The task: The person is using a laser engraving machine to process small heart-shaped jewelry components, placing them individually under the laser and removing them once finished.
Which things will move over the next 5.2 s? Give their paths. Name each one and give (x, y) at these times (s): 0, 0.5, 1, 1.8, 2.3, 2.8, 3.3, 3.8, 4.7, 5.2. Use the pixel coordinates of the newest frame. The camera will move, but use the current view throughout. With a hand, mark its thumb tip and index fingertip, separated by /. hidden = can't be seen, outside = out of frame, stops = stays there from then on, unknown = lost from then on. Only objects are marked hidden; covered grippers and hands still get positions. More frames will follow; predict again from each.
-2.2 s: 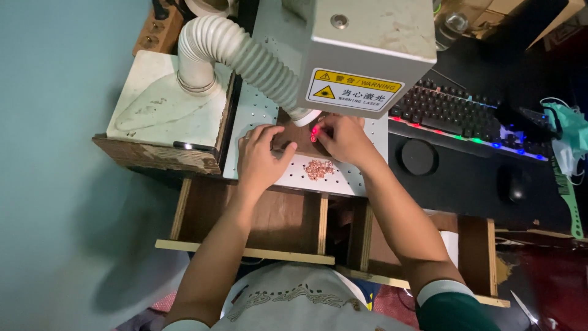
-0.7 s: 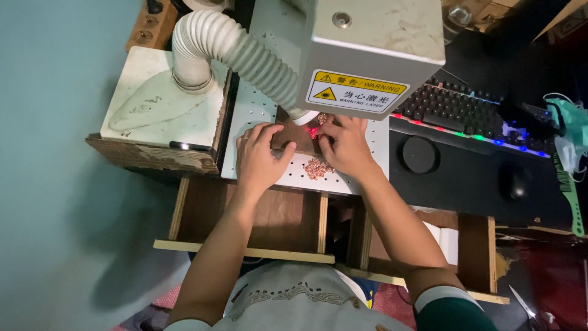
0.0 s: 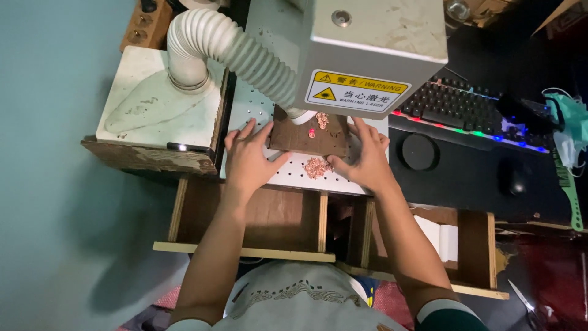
small copper heart charm: (311, 133) (311, 133) (311, 133) (311, 133) (311, 133) (311, 133) (311, 133) (311, 133) (312, 131) (335, 188)
left hand: (290, 152)/(270, 124) (287, 153)/(271, 122) (287, 152)/(271, 121) (287, 151)/(271, 120) (287, 151)/(270, 120) (288, 154)/(269, 120) (287, 153)/(268, 120) (287, 153)/(268, 119) (311, 150)/(307, 139) (334, 194)/(329, 184)
right hand: (331, 164)/(355, 116) (329, 163)/(353, 120) (328, 163)/(353, 120) (326, 164)/(353, 122) (327, 164)/(354, 120) (328, 166)/(356, 120) (327, 168)/(357, 121) (326, 132)/(323, 126) (319, 135)/(321, 131) (340, 192)/(339, 186)

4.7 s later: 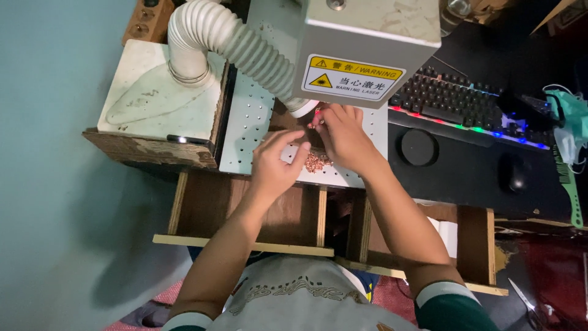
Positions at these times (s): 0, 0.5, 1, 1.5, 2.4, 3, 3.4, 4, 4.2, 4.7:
small copper heart charm: (311, 126) (332, 181) (336, 191) (336, 196) (338, 124) hidden hidden hidden hidden hidden
small copper heart charm: hidden hidden hidden hidden hidden hidden (329, 162) (322, 141) (310, 141) (309, 126)
left hand: (309, 144)/(305, 133) (331, 187)/(326, 177) (333, 195)/(319, 170) (332, 200)/(314, 171) (285, 139)/(276, 132) (284, 142)/(280, 124) stops
right hand: (318, 130)/(320, 126) (336, 184)/(336, 178) (343, 191)/(338, 188) (341, 194)/(335, 189) (344, 123)/(342, 125) (340, 154)/(337, 151) (337, 166)/(333, 161) (328, 138)/(323, 136) (315, 139)/(310, 134) (314, 126)/(310, 123)

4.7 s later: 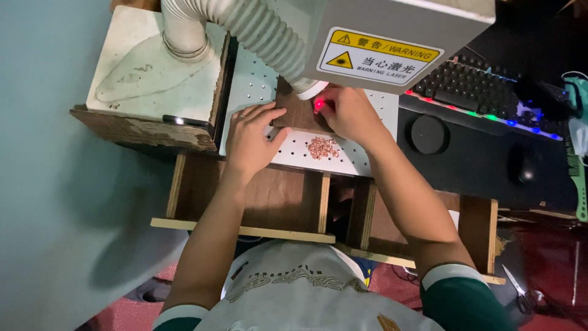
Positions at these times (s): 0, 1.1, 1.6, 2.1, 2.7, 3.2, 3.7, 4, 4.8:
left hand: (287, 128)/(284, 110) (288, 128)/(284, 111) (287, 131)/(276, 99) stops
right hand: (321, 110)/(316, 106) (325, 113)/(321, 112) (349, 117)/(356, 88) (334, 141)/(349, 107) stops

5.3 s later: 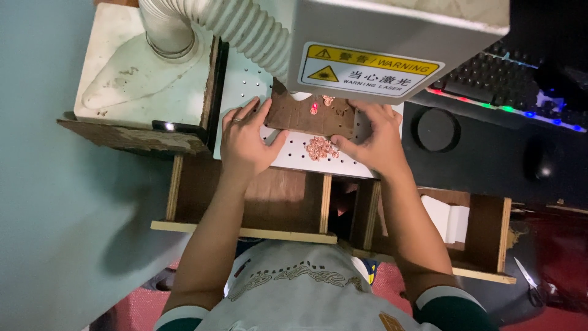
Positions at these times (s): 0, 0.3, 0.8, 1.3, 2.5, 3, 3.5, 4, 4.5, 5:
small copper heart charm: (314, 109) (314, 109) (314, 109) (314, 109) (312, 113) (327, 165) (335, 195) (340, 211) (343, 230) (344, 232)
left hand: (285, 132)/(269, 100) (286, 133)/(268, 98) (284, 134)/(265, 96) (285, 132)/(262, 94) (301, 128)/(297, 118) (320, 168)/(296, 141) (331, 198)/(303, 157) (337, 213)/(327, 207) (339, 234)/(332, 223) (338, 233)/(324, 210)
right hand: (333, 143)/(351, 106) (334, 144)/(353, 104) (335, 142)/(358, 99) (358, 112)/(362, 98) (317, 112)/(321, 110) (331, 168)/(326, 164) (336, 192)/(332, 194) (340, 206)/(339, 207) (343, 224)/(341, 224) (344, 226)/(342, 227)

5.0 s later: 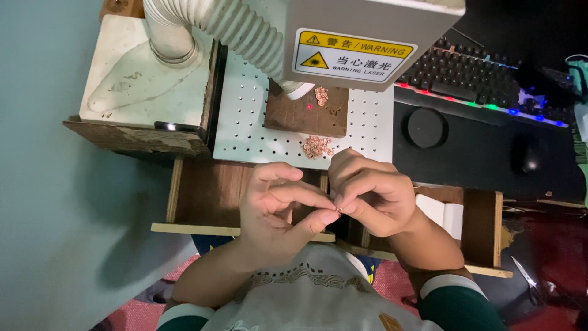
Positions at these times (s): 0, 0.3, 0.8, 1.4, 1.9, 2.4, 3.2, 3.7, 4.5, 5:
small copper heart charm: hidden hidden hidden (328, 149) (329, 150) (323, 163) (316, 132) (311, 111) (310, 107) (309, 106)
left hand: (334, 214)/(320, 193) (326, 194)/(311, 180) (272, 115)/(263, 113) (275, 119)/(267, 116) (290, 139)/(287, 135) (321, 163)/(314, 146) (307, 136)/(292, 123) (282, 118)/(268, 108) stops
right hand: (339, 206)/(338, 207) (338, 193)/(336, 199) (332, 90)/(333, 84) (335, 156)/(331, 150) (332, 152)/(330, 151) (323, 163)/(325, 162) (322, 128)/(318, 131) (312, 108)/(313, 106) (314, 104)/(309, 100) (321, 107)/(315, 106)

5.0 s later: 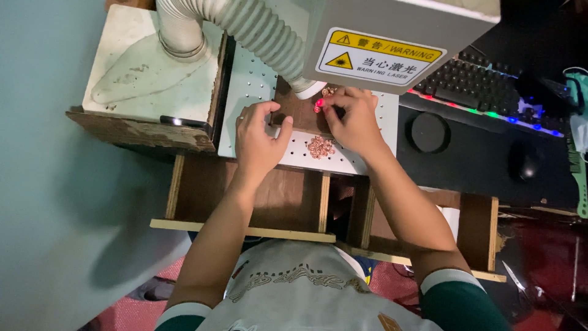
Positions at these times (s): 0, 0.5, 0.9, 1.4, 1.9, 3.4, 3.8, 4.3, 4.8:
left hand: (288, 118)/(277, 110) (289, 118)/(277, 110) (286, 118)/(275, 110) (292, 134)/(272, 96) stops
right hand: (328, 109)/(321, 109) (329, 109)/(323, 107) (330, 112)/(324, 110) (332, 144)/(352, 96) (328, 145)/(349, 101) (327, 146)/(349, 102) (328, 146)/(349, 102) (328, 146)/(349, 103) (328, 149)/(356, 100)

